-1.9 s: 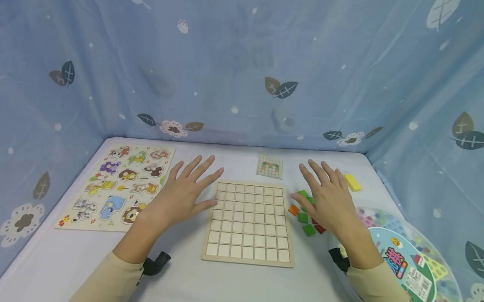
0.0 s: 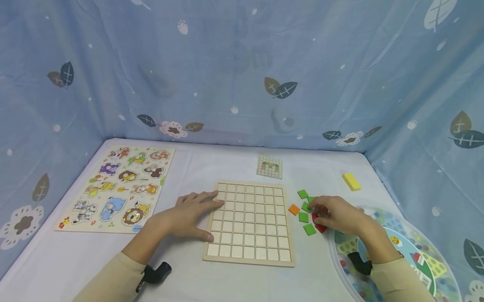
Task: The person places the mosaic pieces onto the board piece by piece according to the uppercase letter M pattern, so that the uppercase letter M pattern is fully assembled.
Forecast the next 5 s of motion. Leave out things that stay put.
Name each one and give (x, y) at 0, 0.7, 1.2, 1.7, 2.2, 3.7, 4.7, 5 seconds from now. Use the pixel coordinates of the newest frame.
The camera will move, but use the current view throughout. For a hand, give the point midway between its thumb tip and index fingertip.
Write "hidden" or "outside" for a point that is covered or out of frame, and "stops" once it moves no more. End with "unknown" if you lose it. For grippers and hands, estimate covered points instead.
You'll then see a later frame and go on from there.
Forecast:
red quarter-circle mosaic piece: (315, 216) (315, 212) (306, 205) (288, 201) (269, 199) (232, 199) (229, 203) (229, 202)
left hand: (219, 222) (217, 225) (216, 229) stops
right hand: (313, 217) (312, 213) (306, 209) (289, 204) (270, 201) (231, 201) (227, 204) (227, 205)

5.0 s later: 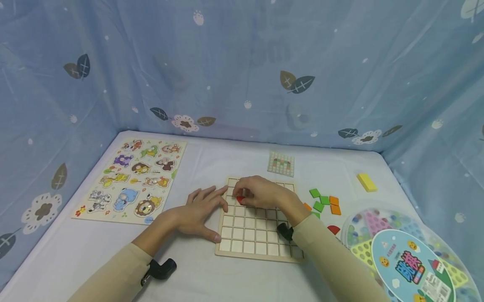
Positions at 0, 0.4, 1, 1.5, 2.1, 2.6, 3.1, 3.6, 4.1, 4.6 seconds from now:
right hand: (237, 201) (237, 202) (240, 203) (246, 201) (273, 199) (294, 200) (307, 198) (315, 202) (318, 206) (319, 203)

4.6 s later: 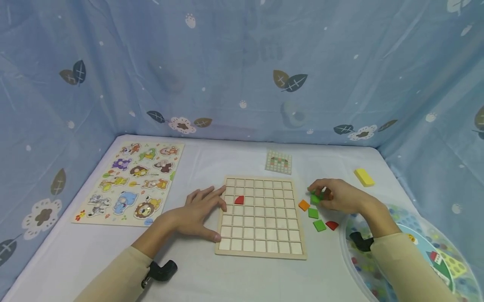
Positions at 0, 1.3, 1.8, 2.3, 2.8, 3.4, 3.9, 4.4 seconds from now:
green square mosaic piece: (315, 199) (287, 190) (268, 191) (260, 193) (251, 195) (250, 199) stops
right hand: (316, 199) (290, 194) (270, 192) (261, 194) (252, 195) (250, 200) (249, 200) (253, 200)

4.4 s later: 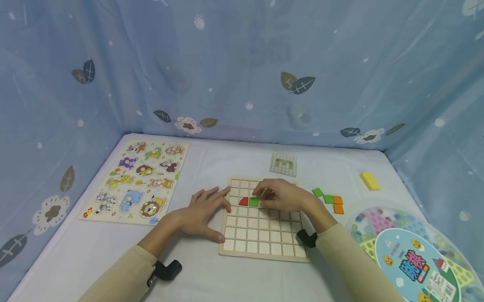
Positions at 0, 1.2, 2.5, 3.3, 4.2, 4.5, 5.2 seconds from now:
orange square mosaic piece: (308, 209) (308, 209) (308, 209) (308, 207) (303, 200) (299, 197) (289, 193)
right hand: (258, 202) (291, 198) (312, 208) (307, 208) (304, 201) (300, 200) (291, 197)

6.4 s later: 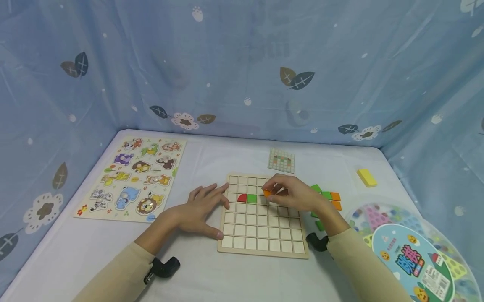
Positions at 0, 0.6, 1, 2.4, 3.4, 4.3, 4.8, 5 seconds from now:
green square mosaic piece: (315, 214) (315, 214) (315, 214) (315, 214) (315, 214) (316, 211) (314, 208) (312, 205)
right hand: (268, 196) (260, 199) (259, 200) (282, 197) (309, 203) (313, 210) (313, 207) (312, 205)

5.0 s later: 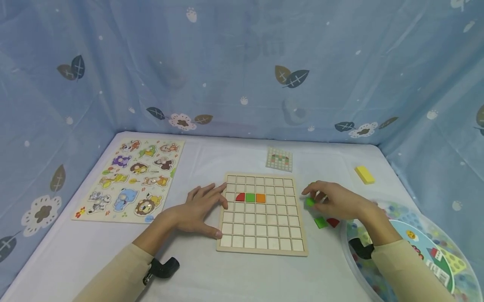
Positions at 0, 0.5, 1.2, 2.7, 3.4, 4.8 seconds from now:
green square mosaic piece: (309, 202) (300, 197) (284, 194) (271, 198) stops
right hand: (310, 203) (301, 199) (286, 195) (272, 198) (271, 198) (303, 204)

